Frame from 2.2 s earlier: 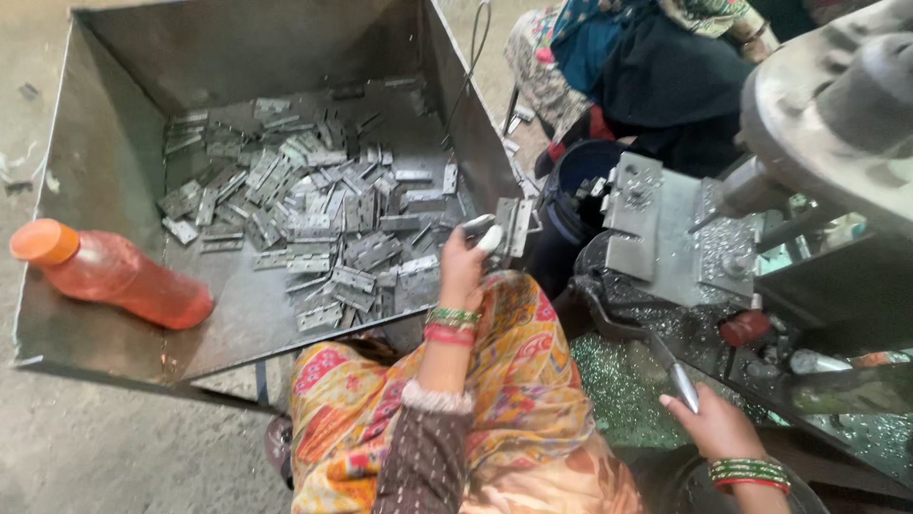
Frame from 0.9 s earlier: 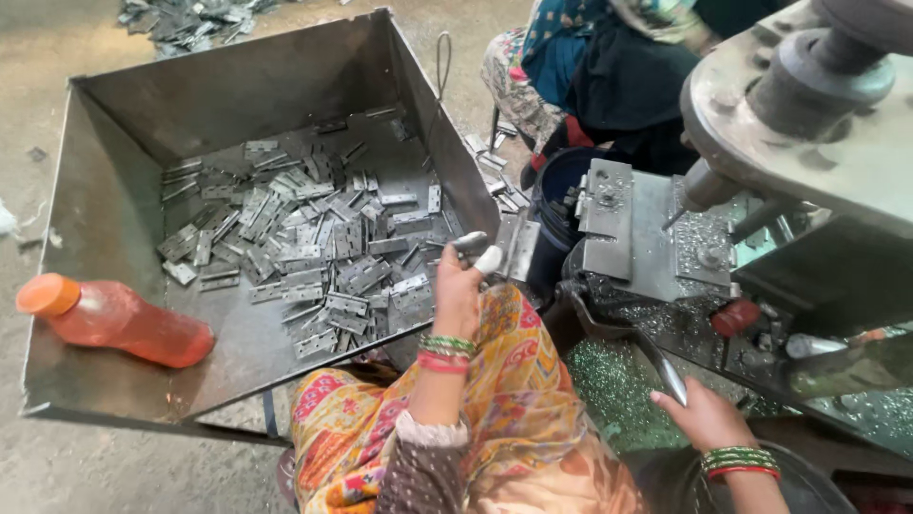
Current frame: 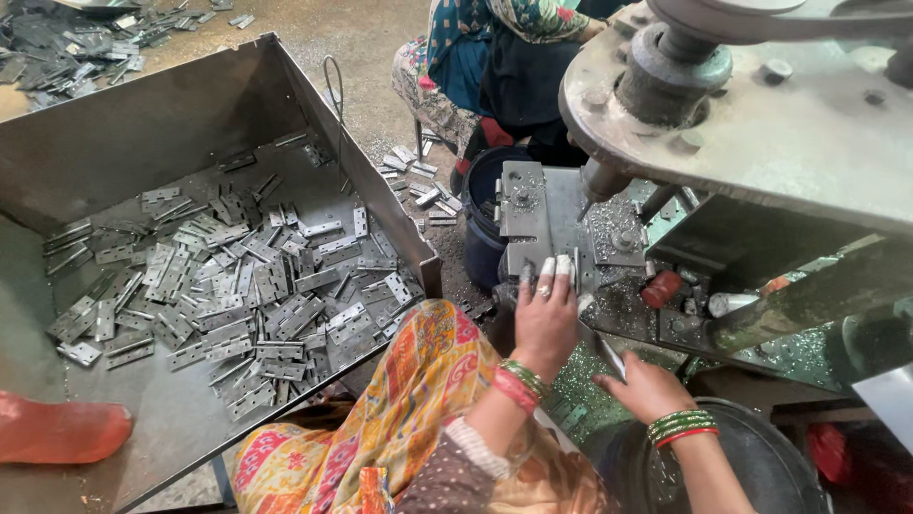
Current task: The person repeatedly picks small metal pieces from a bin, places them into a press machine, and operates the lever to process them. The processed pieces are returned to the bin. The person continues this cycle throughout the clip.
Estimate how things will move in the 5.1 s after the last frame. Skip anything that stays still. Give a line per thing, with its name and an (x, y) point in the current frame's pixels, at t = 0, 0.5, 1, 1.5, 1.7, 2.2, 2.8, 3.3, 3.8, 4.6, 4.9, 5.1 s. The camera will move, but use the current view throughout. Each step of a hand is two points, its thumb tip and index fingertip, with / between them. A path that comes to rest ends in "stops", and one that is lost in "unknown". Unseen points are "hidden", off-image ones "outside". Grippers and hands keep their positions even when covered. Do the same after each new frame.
metal press lever: (595, 340) (596, 347) (597, 341) (599, 340) (588, 364) (594, 337) (591, 335) (592, 336) (590, 354) (597, 341) (588, 351) (592, 344)
small steel hinge: (568, 270) (568, 229) (564, 217) (568, 210) (565, 199) (576, 253) (534, 238) (574, 244) (567, 231) (566, 223) (564, 212) (563, 214)
left hand: (570, 301)/(568, 269) (566, 256)/(563, 239) (564, 242)/(560, 229) (565, 245)/(562, 233) (564, 235)/(563, 225) (576, 280)/(572, 261) (566, 270)/(568, 254) (580, 273)/(569, 253) (575, 250)/(566, 235) (564, 245)/(560, 232) stops
right hand: (596, 378)/(627, 371) (599, 381)/(621, 374) (602, 379)/(627, 376) (601, 376)/(631, 373) (589, 397)/(607, 387) (617, 349)/(635, 329) (613, 351)/(630, 333) (615, 356)/(628, 341) (593, 390)/(615, 387) (598, 378)/(624, 372) (591, 388)/(610, 389) (596, 379)/(621, 374)

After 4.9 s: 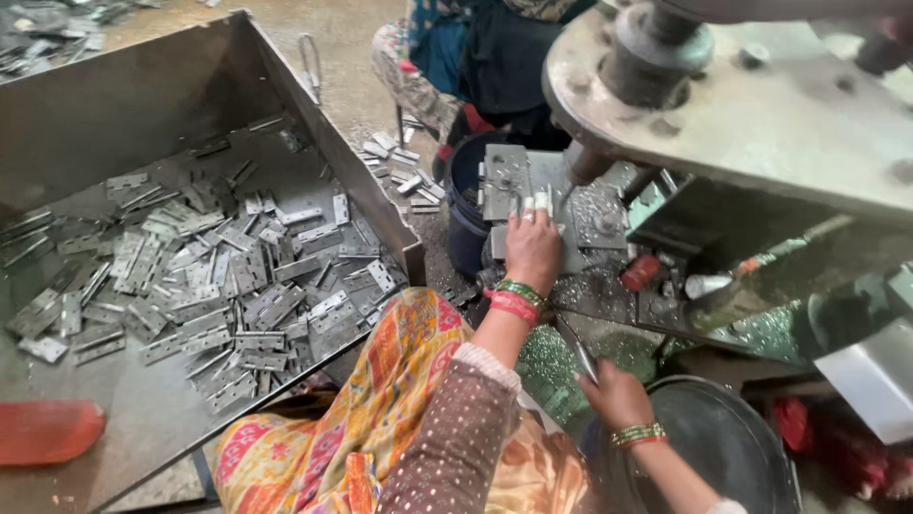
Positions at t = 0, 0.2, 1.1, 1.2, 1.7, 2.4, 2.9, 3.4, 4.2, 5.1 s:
metal press lever: (573, 343) (578, 335) (578, 355) (575, 345) (594, 330) (562, 310) (566, 305) (563, 305) (567, 324) (566, 336)
small steel hinge: (549, 204) (549, 206) (552, 188) (550, 186) (500, 195) hidden hidden hidden hidden hidden
small steel hinge: hidden hidden hidden hidden hidden hidden hidden (249, 309) (303, 288) (539, 230)
left hand: (550, 240)/(547, 228) (551, 242)/(547, 224) (550, 237)/(549, 229) (550, 237)/(551, 226) (537, 250)/(534, 216) (320, 302)/(323, 296) (300, 314)/(298, 300) (271, 316)/(261, 302) (318, 289)/(301, 285) (542, 258)/(537, 244)
right hand: (577, 380)/(595, 380) (582, 370)/(606, 365) (577, 383)/(593, 381) (576, 379)/(594, 376) (596, 365)/(621, 360) (589, 361)/(609, 351) (591, 357)/(612, 350) (590, 356)/(607, 348) (572, 363)/(596, 355) (566, 370)/(594, 362)

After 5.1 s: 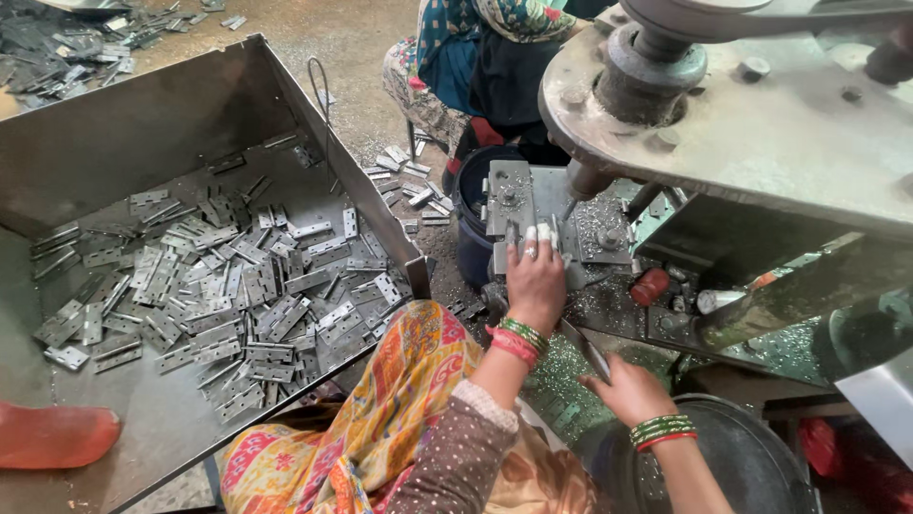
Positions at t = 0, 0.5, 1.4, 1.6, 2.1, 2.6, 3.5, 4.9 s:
metal press lever: (582, 344) (580, 358) (577, 370) (583, 353) (578, 339) (580, 339) (585, 348) (580, 372)
small steel hinge: (553, 238) (554, 235) (554, 204) (553, 211) (562, 258) (540, 258) (558, 239) (553, 225)
left hand: (557, 267)/(552, 252) (555, 258)/(553, 245) (550, 237)/(549, 228) (553, 249)/(552, 240) (567, 273)/(572, 256) (550, 281)/(526, 259) (557, 260)/(553, 243) (554, 254)/(549, 241)
right hand: (583, 379)/(611, 370) (584, 394)/(609, 393) (580, 400)/(599, 400) (591, 387)/(614, 383) (596, 362)/(616, 337) (597, 364)/(613, 342) (588, 386)/(612, 365) (580, 401)/(598, 397)

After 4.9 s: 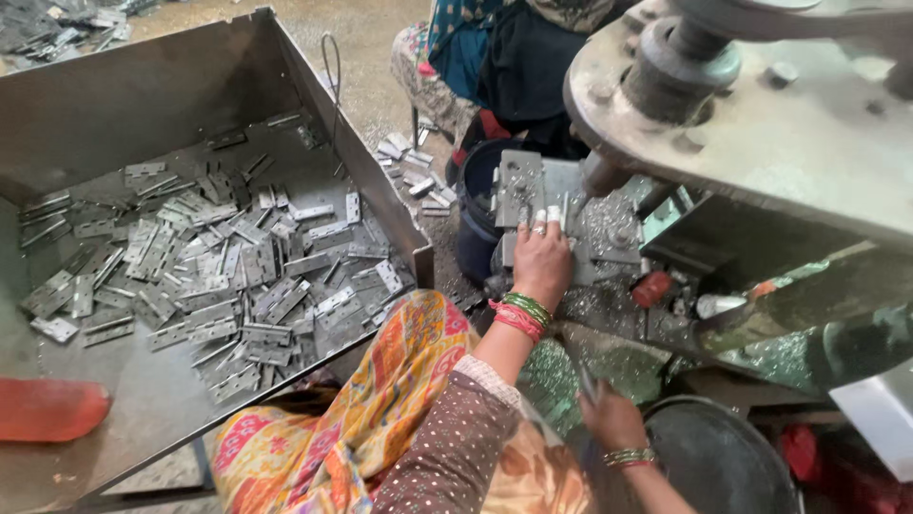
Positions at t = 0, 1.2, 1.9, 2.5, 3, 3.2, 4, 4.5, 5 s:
metal press lever: (578, 364) (582, 355) (586, 328) (577, 306) (579, 299) (579, 302) (591, 325) (591, 327) (583, 352)
small steel hinge: (562, 214) (565, 194) (524, 164) hidden hidden hidden hidden hidden hidden
small steel hinge: hidden hidden hidden hidden (256, 294) (264, 294) (538, 221) (570, 241) (566, 218)
left hand: (562, 245)/(557, 231) (562, 246)/(561, 234) (548, 219)/(551, 202) (304, 290)/(297, 280) (280, 298)/(276, 287) (278, 300)/(282, 298) (537, 238)/(524, 208) (569, 270)/(566, 254) (565, 247)/(562, 232)
right hand: (577, 393)/(595, 390) (578, 392)/(598, 390) (592, 359)/(612, 345) (609, 349)/(629, 334) (605, 338)/(627, 324) (601, 339)/(621, 326) (596, 352)/(615, 337) (594, 356)/(615, 340) (580, 382)/(601, 377)

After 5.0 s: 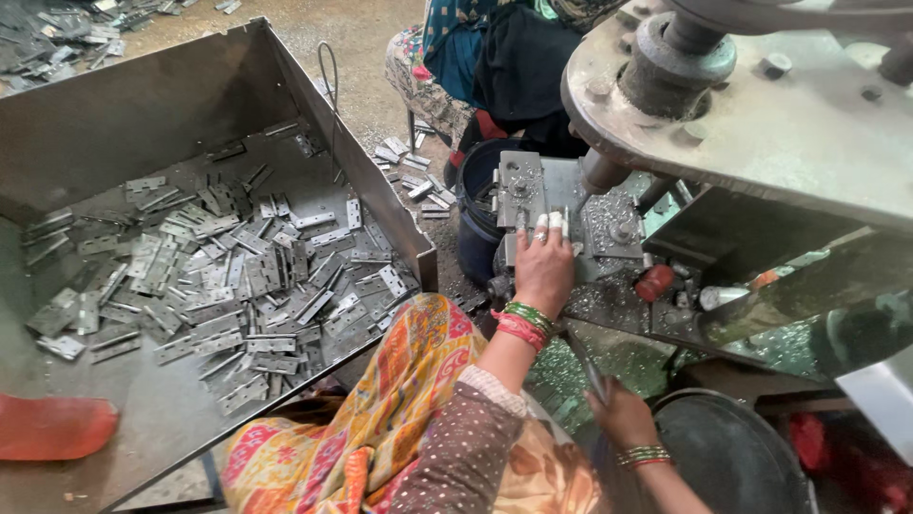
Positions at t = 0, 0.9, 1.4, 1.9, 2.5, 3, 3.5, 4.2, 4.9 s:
metal press lever: (585, 360) (585, 345) (587, 345) (584, 340) (589, 346) (584, 348) (576, 361) (582, 343) (591, 341)
small steel hinge: (564, 227) (560, 202) (563, 219) (576, 249) (566, 256) (562, 226) (560, 229) (559, 213) (565, 205)
left hand: (563, 256)/(560, 242) (559, 244)/(555, 235) (563, 261)/(560, 252) (576, 262)/(575, 247) (567, 286)/(559, 265) (562, 262)/(560, 242) (562, 260)/(560, 239) (560, 250)/(556, 236) (561, 246)/(558, 233)
right hand: (583, 391)/(603, 384) (594, 388)/(615, 375) (594, 381)/(615, 375) (590, 378)/(609, 369) (591, 380)/(611, 366) (586, 391)/(605, 391) (581, 392)/(598, 385) (587, 382)/(611, 380) (591, 383)/(616, 382)

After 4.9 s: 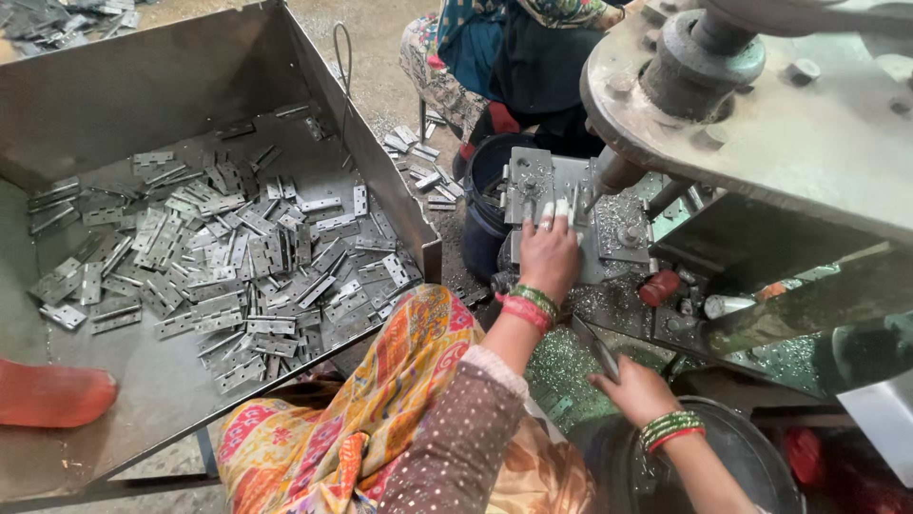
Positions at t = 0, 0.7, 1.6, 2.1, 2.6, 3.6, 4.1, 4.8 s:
metal press lever: (593, 343) (575, 316) (579, 315) (572, 314) (592, 339) (587, 338) (585, 343) (586, 348)
small steel hinge: (573, 204) (565, 186) stops
small steel hinge: hidden hidden (291, 281) (315, 280) (559, 240) (566, 228) (565, 228) (562, 213)
left hand: (568, 245)/(565, 232) (413, 278)/(408, 259) (272, 289)/(275, 285) (313, 284)/(301, 272) (553, 280)/(556, 255) (563, 258)/(560, 240) (561, 262)/(561, 242) (563, 240)/(558, 228)
right hand: (592, 384)/(618, 384) (607, 356)/(626, 343) (609, 354)/(627, 341) (599, 355)/(612, 344) (600, 361)/(613, 350) (594, 364)/(608, 349) (591, 378)/(607, 360) (587, 385)/(609, 375)

